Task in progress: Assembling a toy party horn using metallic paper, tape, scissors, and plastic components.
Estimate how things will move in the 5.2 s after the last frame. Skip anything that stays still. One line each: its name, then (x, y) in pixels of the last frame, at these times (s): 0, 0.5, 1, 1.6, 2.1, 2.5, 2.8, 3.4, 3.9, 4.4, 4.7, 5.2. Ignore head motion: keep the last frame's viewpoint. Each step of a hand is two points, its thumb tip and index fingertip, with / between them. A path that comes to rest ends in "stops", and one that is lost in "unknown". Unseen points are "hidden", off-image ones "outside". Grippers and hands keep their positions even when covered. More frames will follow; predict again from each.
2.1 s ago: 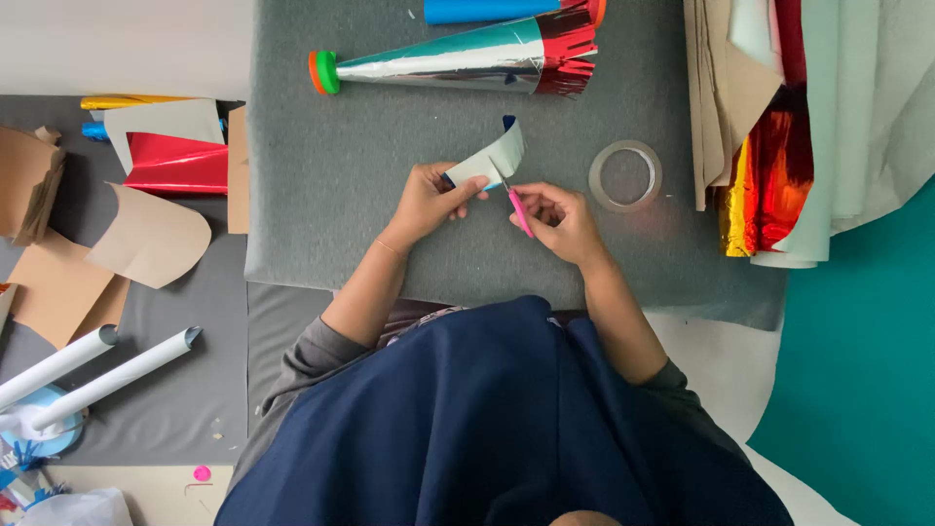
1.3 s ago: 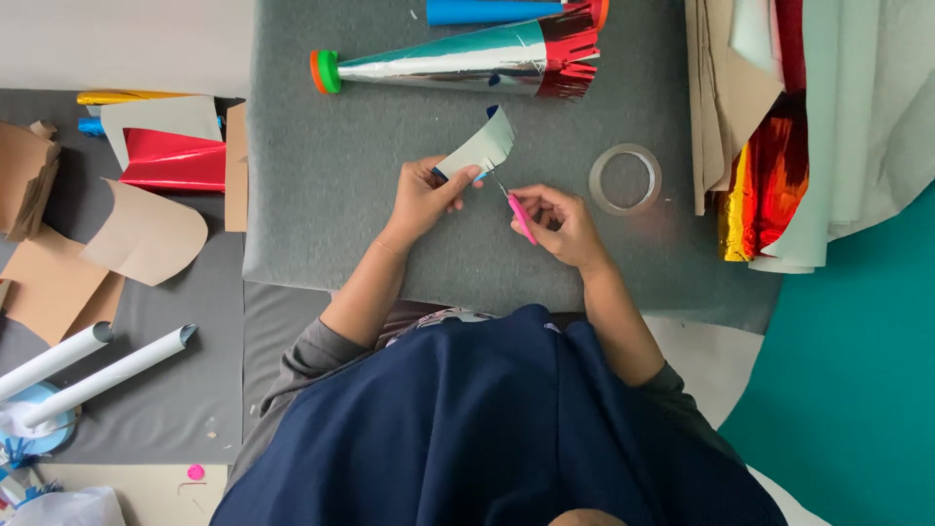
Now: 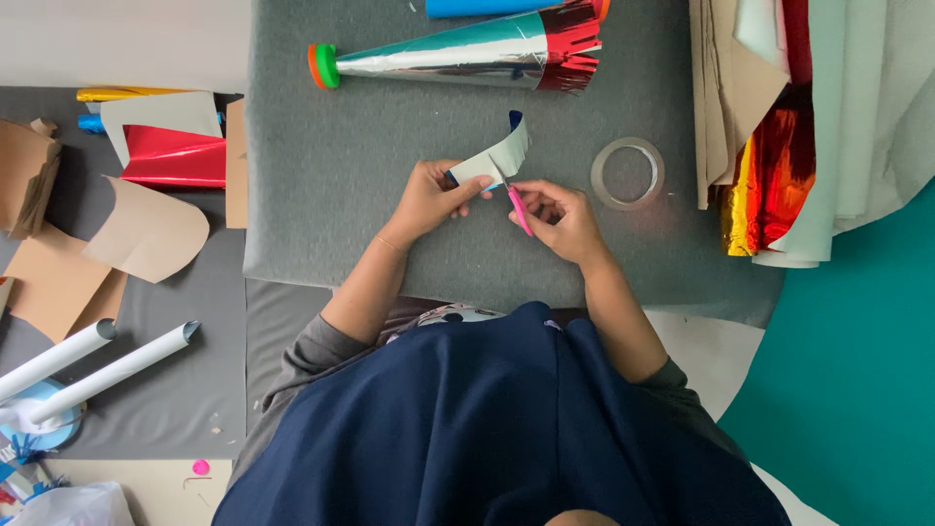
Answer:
blue metallic paper strip with white backing: (501, 155) (491, 134) (495, 143) (507, 151) (509, 153) (486, 137) (498, 138) (506, 149) (485, 132) (494, 139) (500, 149) (503, 150)
left hand: (488, 182)/(480, 185) (472, 163)/(470, 169) (480, 167)/(477, 179) (486, 177)/(483, 186) (488, 178)/(484, 186) (475, 163)/(474, 175) (480, 166)/(479, 176) (486, 175)/(485, 178) (474, 159)/(473, 170) (481, 164)/(480, 176) (487, 173)/(485, 181) (488, 178)/(487, 186)

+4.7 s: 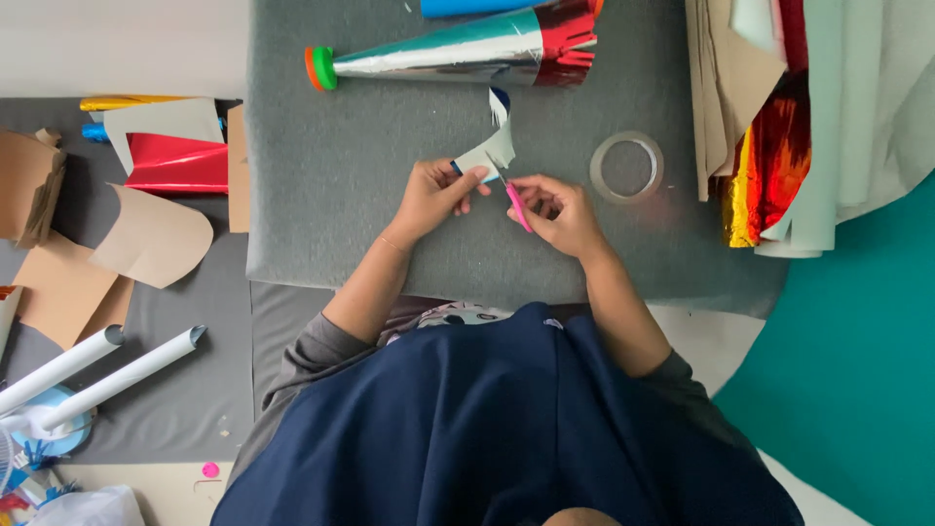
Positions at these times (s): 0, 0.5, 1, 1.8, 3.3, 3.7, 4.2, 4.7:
blue metallic paper strip with white backing: (497, 146) (500, 148) (486, 129) (497, 143) (498, 134) (507, 142) (493, 123) (502, 131)
left hand: (484, 171)/(482, 179) (486, 176)/(484, 184) (469, 159)/(471, 170) (479, 172)/(480, 180) (475, 165)/(480, 171) (482, 174)/(485, 179) (470, 162)/(474, 171) (477, 165)/(481, 174)

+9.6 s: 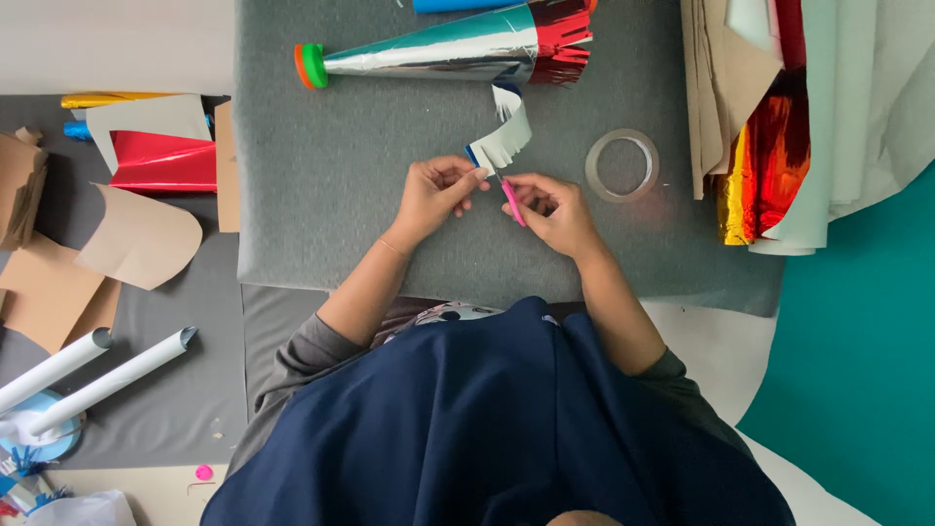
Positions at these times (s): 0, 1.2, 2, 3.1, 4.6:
blue metallic paper strip with white backing: (511, 133) (508, 131) (512, 132) (497, 115) (509, 126)
left hand: (481, 175)/(481, 176) (479, 169)/(479, 174) (480, 172)/(477, 168) (470, 156)/(470, 160) (474, 164)/(473, 169)

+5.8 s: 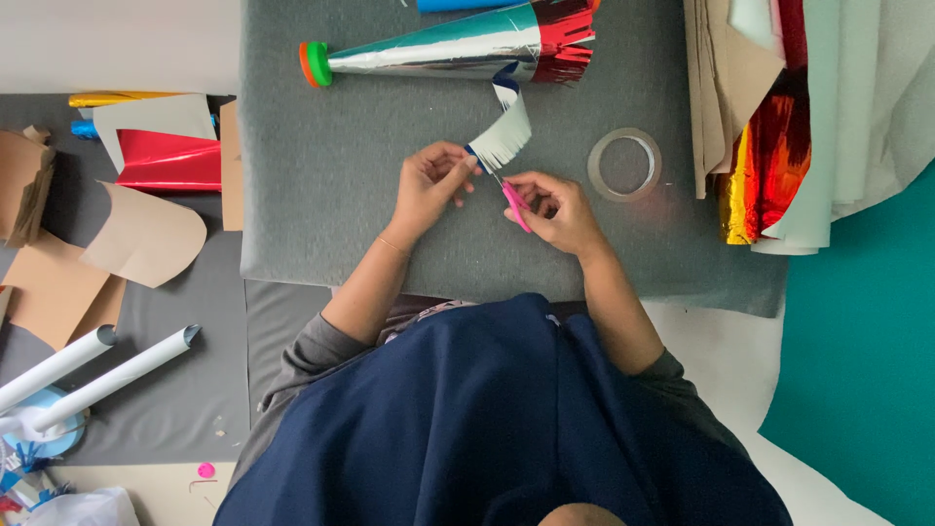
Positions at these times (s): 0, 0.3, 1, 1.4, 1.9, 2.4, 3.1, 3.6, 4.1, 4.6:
blue metallic paper strip with white backing: (511, 127) (498, 110) (506, 117) (511, 124) (515, 129) (494, 109) (520, 146) (514, 149) (516, 201) (481, 211)
pink-handled scissors: (507, 190) (504, 193) (503, 189) (503, 187) (502, 186) (516, 207) (613, 136) (669, 112) stops
left hand: (473, 162)/(472, 160) (463, 151)/(462, 152) (467, 153)/(468, 154) (472, 158)/(473, 159) (475, 162)/(476, 163) (450, 143)/(452, 145) (468, 160)/(466, 160) (468, 175)/(472, 171) (493, 235)/(498, 230) (493, 239)/(497, 238)
right hand: (507, 216)/(508, 184) (505, 215)/(506, 184) (509, 212)/(503, 181) (510, 211)/(504, 181) (511, 208)/(503, 180) (530, 227)/(525, 187) (626, 166)/(636, 149) (558, 177)/(580, 144) (496, 240)/(513, 212) (495, 252)/(490, 226)

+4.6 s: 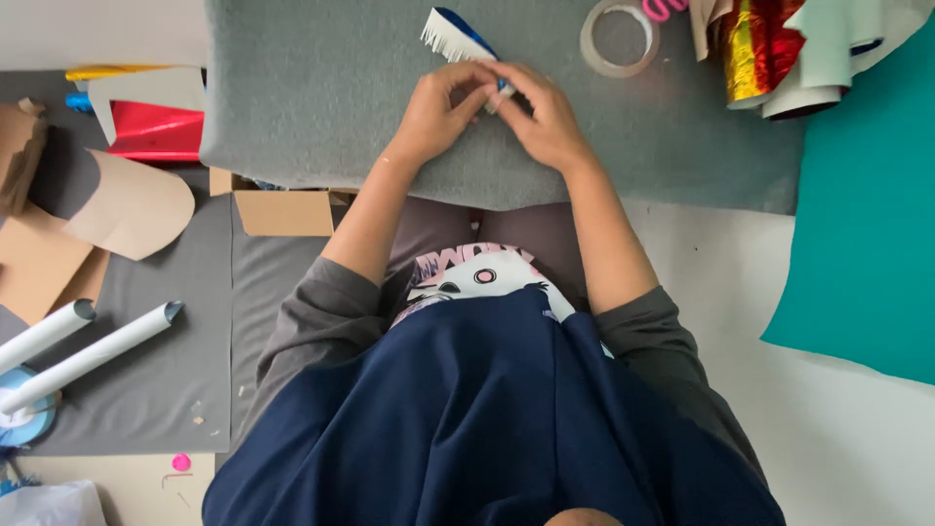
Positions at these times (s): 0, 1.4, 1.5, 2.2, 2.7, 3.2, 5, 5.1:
blue metallic paper strip with white backing: (470, 48) (505, 32) (506, 47) (509, 9) (526, 7) outside (537, 9) (537, 9)
left hand: (488, 93)/(493, 91) (369, 27)/(370, 30) (360, 32)/(367, 33) (514, 66)/(523, 3) (492, 39)/outside (494, 59)/outside (434, 16)/outside (430, 11)/outside
right hand: (492, 99)/(483, 63) (606, 57)/(620, 14) (619, 61)/(630, 16) (524, 66)/(537, 13) (534, 68)/(562, 13) (538, 65)/outside unknown

